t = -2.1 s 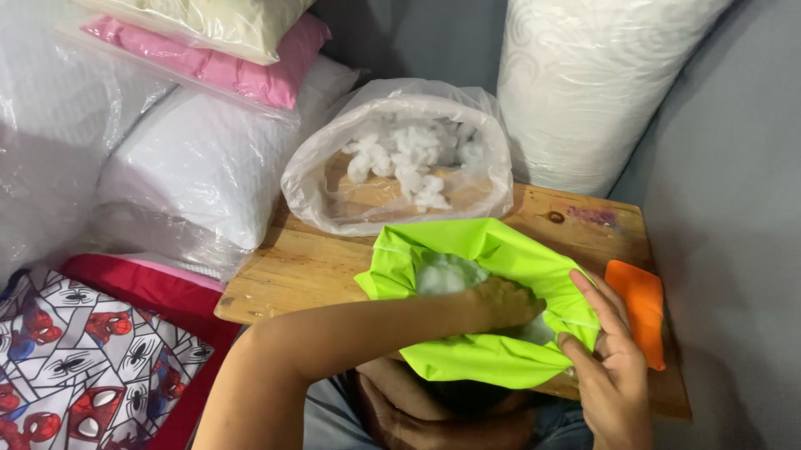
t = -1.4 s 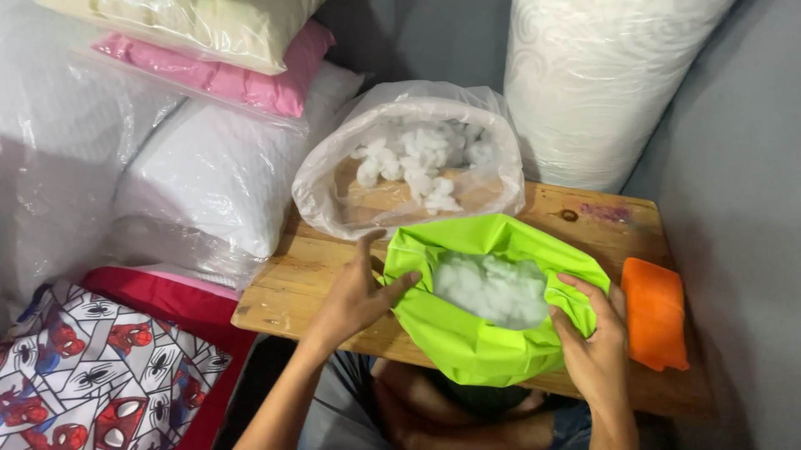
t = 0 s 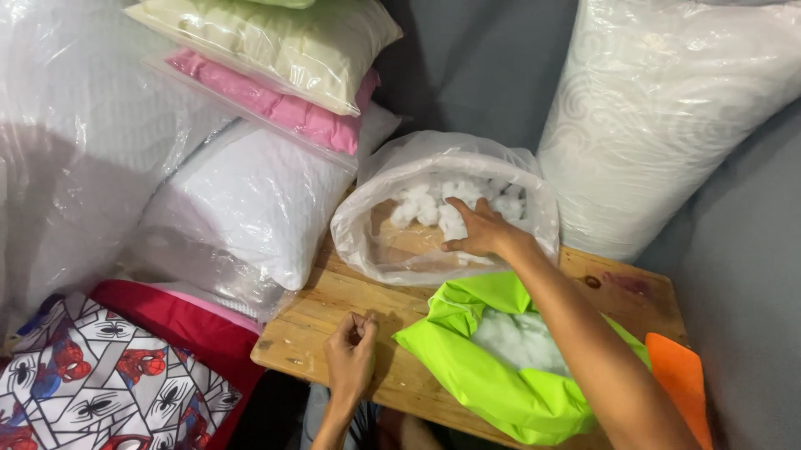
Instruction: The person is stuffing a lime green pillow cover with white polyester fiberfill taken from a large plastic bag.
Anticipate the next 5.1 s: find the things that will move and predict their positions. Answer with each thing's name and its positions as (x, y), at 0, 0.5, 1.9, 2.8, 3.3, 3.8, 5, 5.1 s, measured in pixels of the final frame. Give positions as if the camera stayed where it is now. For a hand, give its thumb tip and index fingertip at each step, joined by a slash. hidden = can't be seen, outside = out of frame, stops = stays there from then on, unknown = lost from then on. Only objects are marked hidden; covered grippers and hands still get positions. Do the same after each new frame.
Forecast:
handful of white fiberfill: (458, 222) (465, 227) (569, 341) (622, 356) (647, 359) (668, 357) (616, 349) (620, 346)
left hand: (371, 321)/(363, 341) (370, 322)/(361, 341) (522, 362)/(529, 296) (531, 348)/(543, 297) (515, 334)/(538, 316) (498, 327)/(531, 327) (499, 298)/(508, 293) (497, 306)/(502, 311)
right hand: (442, 249)/(448, 199) (460, 239)/(438, 221) (572, 386)/(584, 378) (636, 384)/(652, 387) (704, 393)/(697, 383) (734, 392)/(712, 384) (644, 393)/(639, 386) (646, 397)/(640, 387)

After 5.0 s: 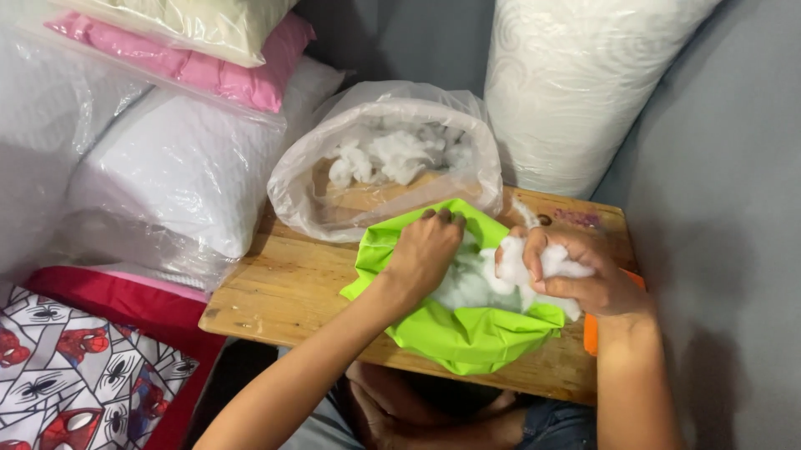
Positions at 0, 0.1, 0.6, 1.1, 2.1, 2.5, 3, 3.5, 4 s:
handful of white fiberfill: (531, 269) (532, 265) (528, 283) (534, 247) (533, 251) (529, 251) (523, 254) (492, 248) (523, 249)
left hand: (442, 239)/(451, 233) (444, 249)/(450, 253) (469, 203)/(486, 206) (439, 263)/(438, 223) (454, 239)/(463, 237) (441, 258)/(440, 260) (451, 276)/(448, 276) (481, 238)/(471, 224) (446, 240)/(454, 241)
right hand: (540, 303)/(539, 298) (540, 305)/(538, 298) (515, 307)/(508, 293) (520, 249)/(515, 231) (514, 258)/(515, 244) (506, 251)/(504, 233) (503, 260)/(500, 231) (463, 263)/(457, 242) (509, 246)/(512, 235)

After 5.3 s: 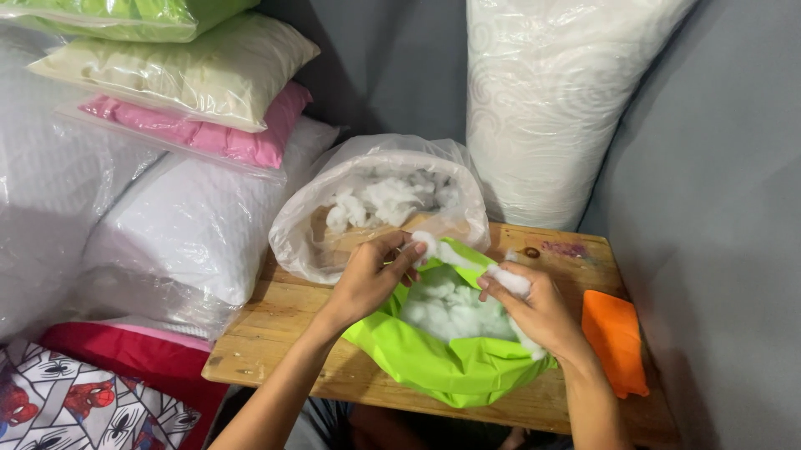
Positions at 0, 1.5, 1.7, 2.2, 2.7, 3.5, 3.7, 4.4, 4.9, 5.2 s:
handful of white fiberfill: (506, 283) (498, 271) (466, 271) (506, 274) (517, 263) (479, 269) (472, 262) (471, 283) (468, 277) (470, 269)
left hand: (421, 249)/(425, 254) (445, 276)/(450, 267) (444, 296)/(446, 297) (439, 317)/(438, 318) (472, 297)/(471, 292) (455, 272)/(456, 247) (440, 269)/(446, 257) (433, 276)/(431, 301) (440, 265)/(444, 257) (442, 260)/(450, 253)
right hand: (482, 284)/(482, 286) (472, 273)/(482, 271) (459, 278)/(451, 270) (473, 275)/(468, 265) (478, 254)/(473, 247) (484, 252)/(470, 255) (464, 281)/(466, 258) (459, 278)/(455, 272) (462, 274)/(459, 271) (441, 285)/(458, 263)

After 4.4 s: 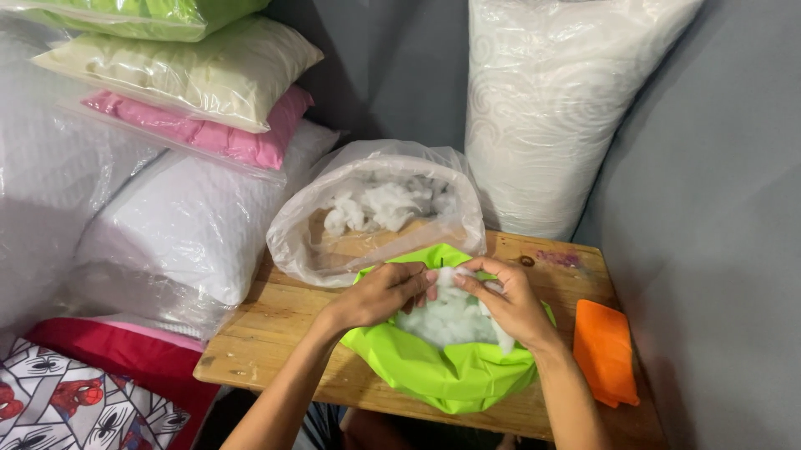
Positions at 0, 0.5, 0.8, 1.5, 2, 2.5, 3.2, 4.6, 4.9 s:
handful of white fiberfill: (468, 288) (465, 282) (467, 274) (468, 278) (515, 309) (471, 291) hidden (457, 282) (452, 278)
left hand: (432, 279)/(428, 304) (439, 269)/(442, 261) (440, 264)/(449, 258) (442, 268)/(446, 261) (404, 234)/(405, 233) (417, 289)/(425, 290) (408, 304)/(414, 310) (440, 290)/(447, 272) (441, 289)/(443, 273)
right hand: (457, 282)/(453, 276) (460, 279)/(457, 276) (439, 289)/(456, 267) (452, 281)/(451, 250) (483, 287)/(481, 282) (460, 290)/(466, 277) (467, 283)/(455, 276) (447, 295)/(453, 258) (439, 298)/(441, 251)

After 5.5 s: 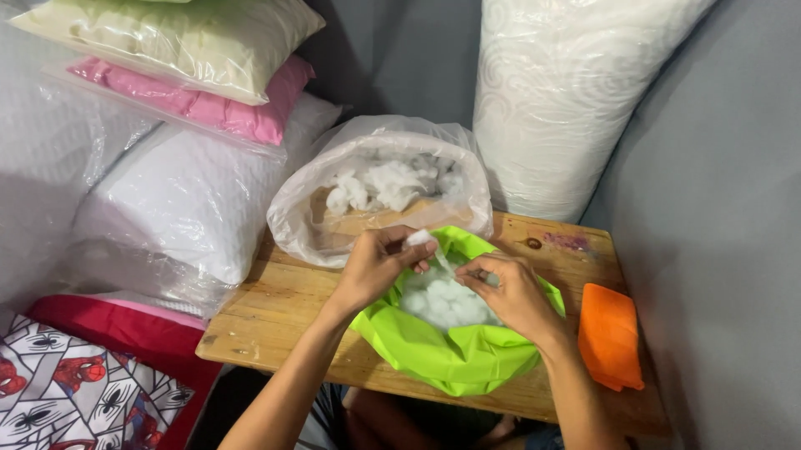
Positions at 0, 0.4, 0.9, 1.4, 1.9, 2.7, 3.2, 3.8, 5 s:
handful of white fiberfill: (461, 270) (477, 278) (497, 287) (517, 296) (514, 267) (472, 255) (477, 267) (506, 267) (513, 260)
left hand: (433, 249)/(434, 247) (435, 259)/(428, 243) (442, 262)/(444, 256) (450, 279)/(453, 261) (453, 303)/(452, 306) (466, 247)/(462, 248) (471, 266)/(471, 251) (445, 303)/(454, 247) (430, 247)/(432, 233)
right hand: (460, 277)/(456, 277) (475, 264)/(474, 262) (486, 273)/(474, 266) (511, 288)/(504, 283) (512, 257)/(512, 246) (469, 268)/(488, 240) (484, 281)/(487, 268) (502, 270)/(513, 257) (513, 271)/(523, 253)

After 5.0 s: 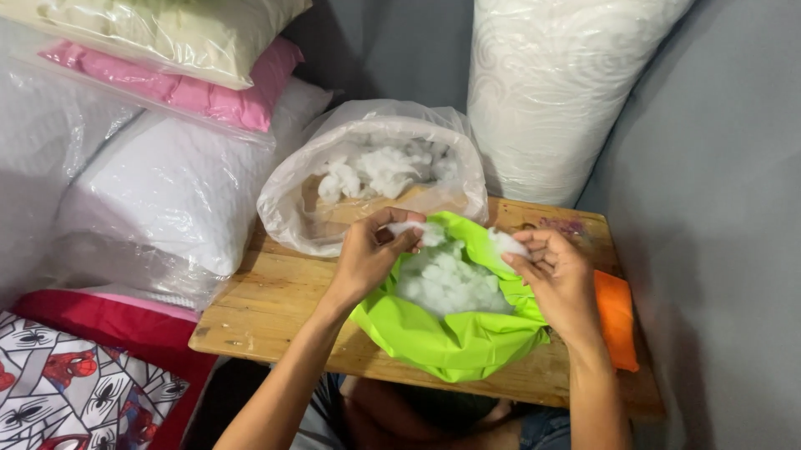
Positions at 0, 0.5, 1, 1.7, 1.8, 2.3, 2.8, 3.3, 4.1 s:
handful of white fiberfill: (506, 246) (473, 251) (479, 248) (485, 244) (465, 250) (460, 245) (467, 248) (475, 252) (515, 247)
left hand: (420, 235)/(423, 221) (455, 260)/(447, 254) (478, 251)/(472, 245) (450, 240)/(449, 238) (454, 251)/(454, 248) (460, 255)/(457, 245) (455, 237)/(449, 252) (465, 256)/(466, 241) (453, 241)/(458, 229)
right hand: (505, 258)/(516, 239) (489, 257)/(488, 246) (482, 255)/(484, 239) (486, 255)/(491, 242) (474, 261)/(472, 250) (471, 279)/(468, 225) (475, 284)/(460, 278) (460, 261)/(462, 245) (524, 253)/(530, 242)

